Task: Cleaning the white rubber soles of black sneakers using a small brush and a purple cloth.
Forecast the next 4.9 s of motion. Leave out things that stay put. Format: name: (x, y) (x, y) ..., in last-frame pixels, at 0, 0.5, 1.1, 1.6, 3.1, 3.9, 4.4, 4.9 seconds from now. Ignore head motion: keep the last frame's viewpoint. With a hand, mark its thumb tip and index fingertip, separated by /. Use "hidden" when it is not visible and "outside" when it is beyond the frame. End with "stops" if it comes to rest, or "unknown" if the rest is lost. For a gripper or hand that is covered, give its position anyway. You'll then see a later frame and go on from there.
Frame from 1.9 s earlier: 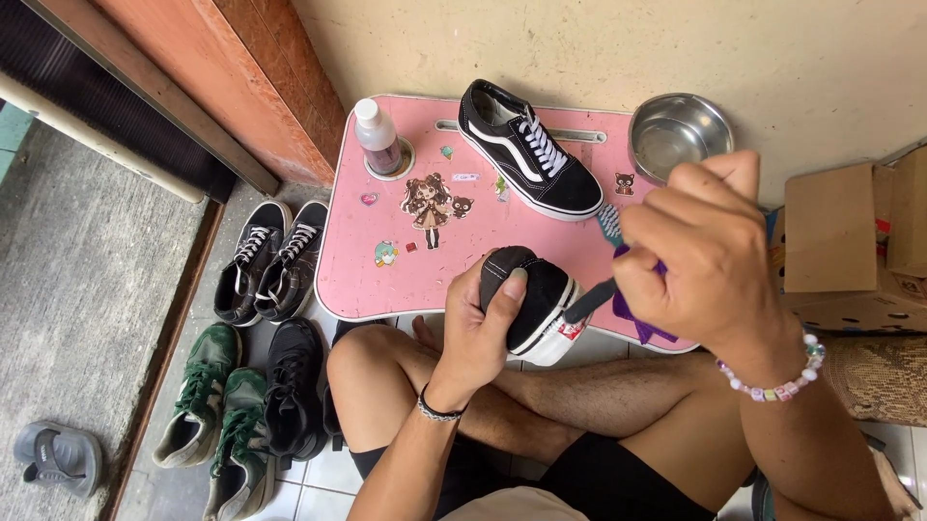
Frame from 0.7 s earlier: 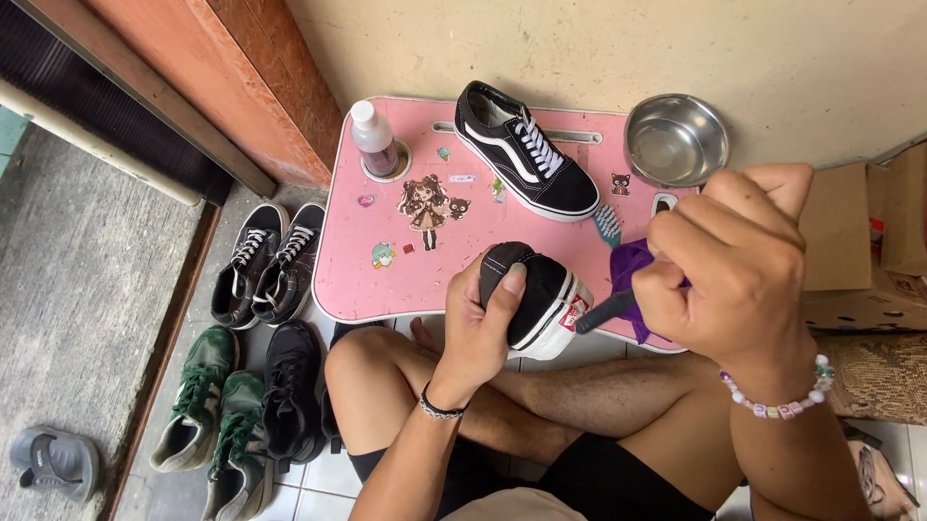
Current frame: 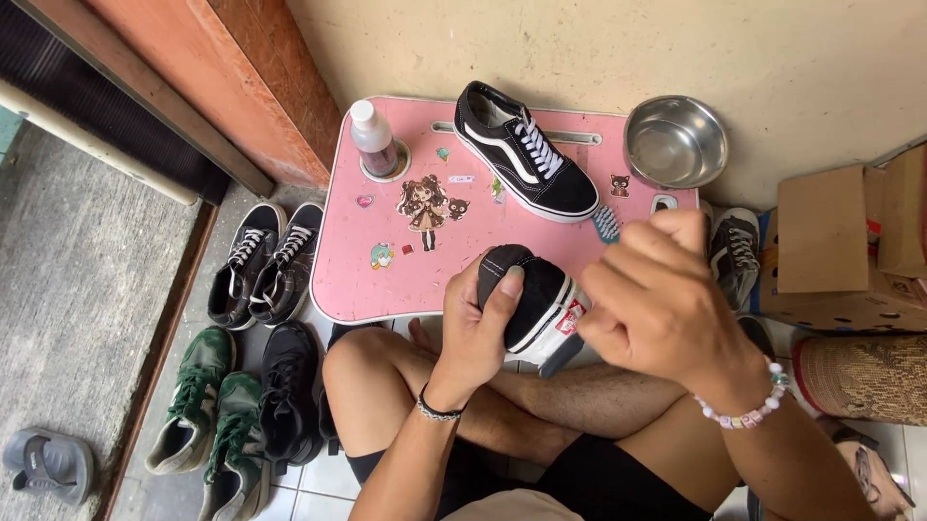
black sneaker with white sole: (533, 304) (530, 306) (529, 299) (529, 299) (513, 291) (531, 283) (528, 280) (517, 283)
black toothbrush with white bristles: (562, 355) (603, 324) (560, 354) (562, 363) (730, 297) (663, 335) (641, 290) (633, 290)
purple cloth: (630, 300) (630, 300) (630, 300) (630, 300) (662, 312) (603, 328) (610, 321) (579, 324)
left hand: (517, 279)/(531, 272) (511, 280)/(527, 273) (509, 261)/(517, 283) (512, 262)/(520, 285) (487, 267)/(504, 256) (561, 316)/(547, 265) (572, 309)/(552, 264) (532, 295)/(529, 269)
right hand: (606, 276)/(607, 308) (648, 266)/(649, 288) (607, 290)/(598, 313) (609, 302)/(602, 321) (695, 278)/(707, 273) (632, 287)/(660, 312) (552, 339)/(612, 246) (559, 325)/(585, 273)

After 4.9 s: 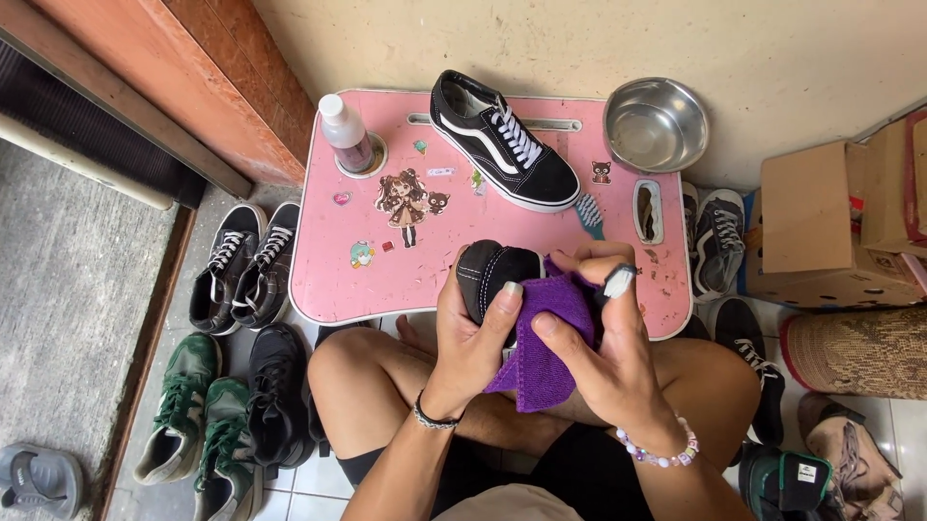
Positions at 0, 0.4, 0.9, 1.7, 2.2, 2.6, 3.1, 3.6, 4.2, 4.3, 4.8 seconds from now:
black sneaker with white sole: (500, 281) (509, 300) (516, 315) (508, 311) (506, 307) (502, 305) (499, 303) (505, 293) (523, 292) (527, 295) (526, 301)
black toothbrush with white bristles: (617, 284) (651, 278) (686, 296) (624, 361) (572, 414) (563, 424) (565, 429) (563, 439) (576, 436) (588, 419) (605, 379)
purple cloth: (550, 336) (575, 329) (587, 328) (562, 345) (572, 326) (571, 319) (566, 318) (577, 300) (594, 318) (592, 314) (602, 302)
left hand: (515, 292)/(512, 265) (502, 291)/(497, 280) (516, 317)/(509, 278) (503, 306)/(505, 275) (508, 299)/(512, 274) (503, 294)/(511, 273) (503, 292)/(511, 271) (511, 282)/(519, 269) (533, 282)/(532, 273) (532, 280)/(533, 271) (523, 286)/(527, 275)
right hand: (543, 323)/(568, 268) (594, 284)/(554, 281) (593, 284)/(615, 253) (572, 318)/(549, 285) (574, 347)/(545, 296) (575, 346)/(539, 307) (563, 344)/(533, 307) (553, 339)/(528, 324) (581, 340)/(552, 323) (583, 328)/(564, 307) (609, 296)/(589, 279)

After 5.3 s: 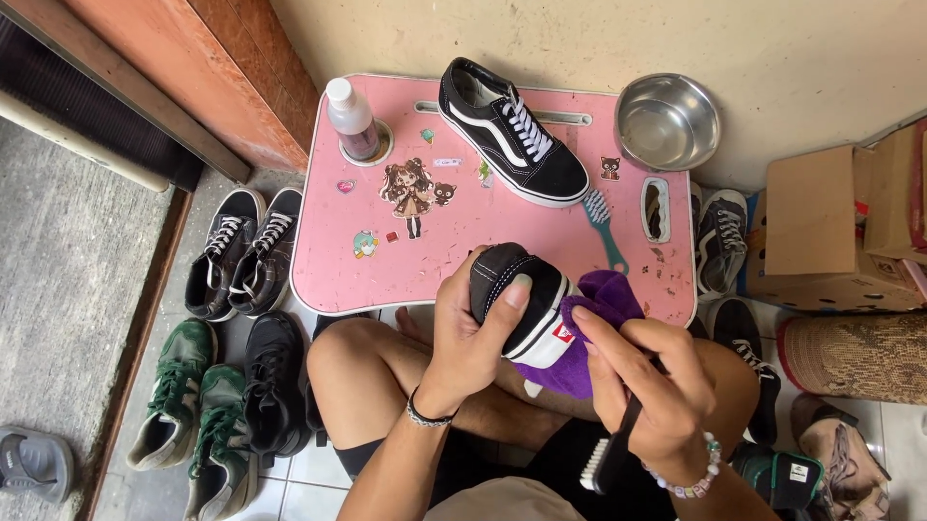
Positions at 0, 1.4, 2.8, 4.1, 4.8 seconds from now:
black sneaker with white sole: (524, 301) (500, 283) (518, 284) (600, 327) (557, 314)
black toothbrush with white bristles: (618, 431) (633, 396) (641, 446) (641, 464) (719, 442)
purple cloth: (588, 330) (536, 390) (534, 422) (547, 435) (563, 435)
left hand: (523, 290)/(526, 280) (546, 331)/(500, 256) (531, 389)/(504, 292) (507, 383)/(555, 299) (526, 377)/(553, 285)
right hand: (594, 335)/(583, 317) (541, 343)/(553, 312) (548, 384)/(551, 361) (559, 398)/(610, 364) (587, 386)/(618, 328)

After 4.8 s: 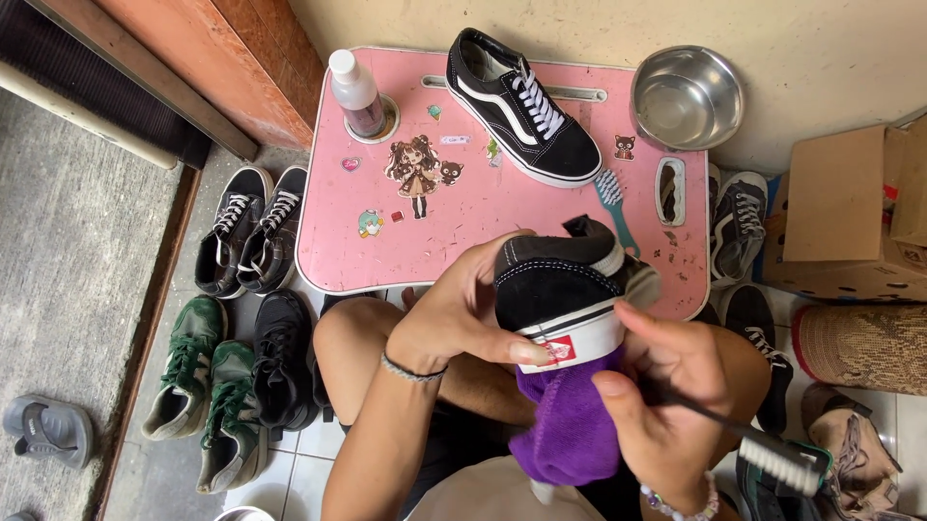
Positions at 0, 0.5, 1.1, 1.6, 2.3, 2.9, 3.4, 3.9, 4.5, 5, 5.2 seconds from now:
black sneaker with white sole: (565, 297) (536, 279) (523, 287) (522, 281) (520, 277) (504, 268) (511, 266) (523, 272) (521, 276) (520, 275) (504, 266)
black toothbrush with white bristles: (731, 431) (664, 377) (672, 369) (632, 364) (633, 368) (644, 391) (643, 385) (634, 344) (625, 351) (626, 345) (663, 314)
purple cloth: (568, 420) (547, 390) (549, 375) (531, 371) (525, 370) (518, 376) (537, 377) (537, 354) (543, 359) (545, 360) (555, 343)
left hand: (531, 361)/(561, 267) (531, 359)/(530, 280) (524, 374)/(530, 275) (521, 361)/(525, 272) (523, 363)/(527, 275) (540, 394)/(533, 315) (533, 395)/(531, 308) (549, 324)/(536, 289) (544, 311)/(531, 267) (543, 318)/(534, 258) (514, 287)/(500, 258)
right hand: (595, 371)/(629, 312) (573, 342)/(593, 262) (591, 319)/(579, 275) (557, 337)/(570, 268) (558, 334)/(571, 271) (581, 364)/(577, 284) (584, 357)/(580, 280) (599, 315)/(570, 250) (570, 335)/(563, 253) (562, 339)/(560, 249) (607, 297)/(590, 248)

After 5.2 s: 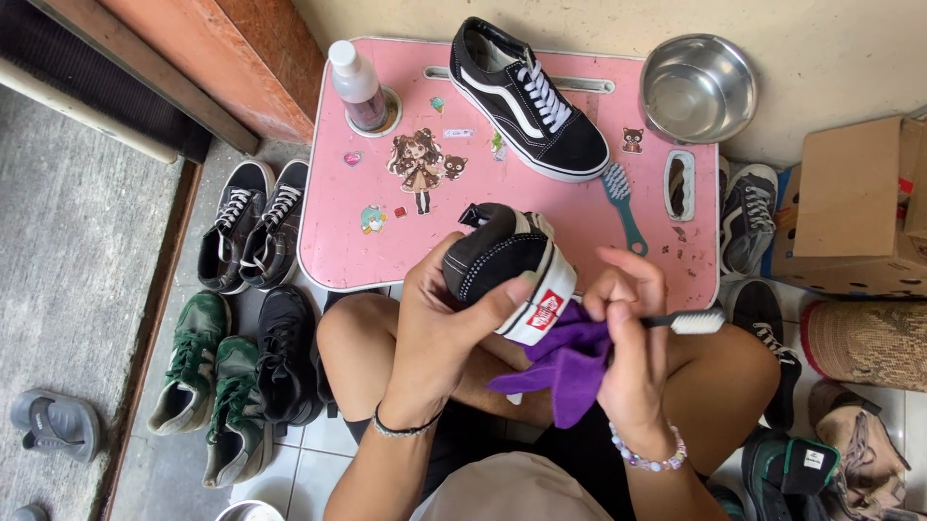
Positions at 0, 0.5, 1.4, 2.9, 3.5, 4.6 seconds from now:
black sneaker with white sole: (510, 272) (501, 275) (488, 269) (549, 289) (526, 283) (530, 245)
black toothbrush with white bristles: (675, 321) (750, 314) (641, 272) (699, 298) (663, 289) (644, 253)
purple cloth: (565, 362) (616, 295) (624, 221) stops
left hand: (520, 294)/(506, 264) (505, 275)/(487, 270) (331, 265)/(365, 260) (451, 331)/(439, 270) (479, 357)/(430, 264) (497, 294)/(427, 239)
right hand: (617, 303)/(599, 252) (708, 269)/(661, 278) (627, 249)/(585, 251) (650, 294)/(626, 275) (607, 288)/(631, 240) (570, 257)/(636, 191)

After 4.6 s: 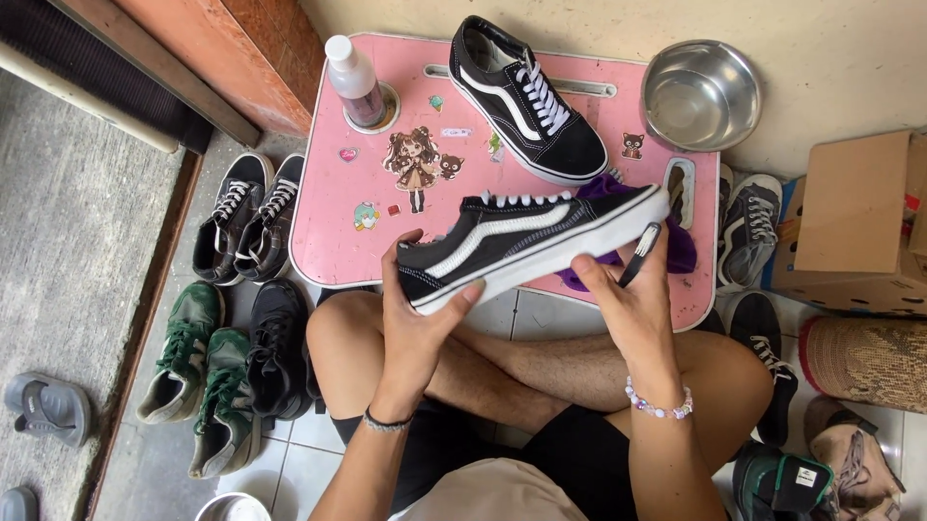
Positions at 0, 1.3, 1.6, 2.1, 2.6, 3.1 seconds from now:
black sneaker with white sole: (524, 243) (497, 220) (499, 224) (501, 220) (506, 212) (510, 204)
black toothbrush with white bristles: (639, 255) (545, 287) (529, 285) (532, 282) (533, 273) (520, 274)
left hand: (489, 291)/(422, 235) (481, 259)/(417, 231) (484, 265)/(422, 233) (482, 262)/(420, 231) (487, 246)/(419, 220) (475, 248)/(432, 232)
right hand: (564, 255)/(633, 192) (556, 299)/(553, 246) (545, 289)/(532, 230) (550, 286)/(532, 226) (550, 277)/(531, 224) (535, 285)/(525, 225)

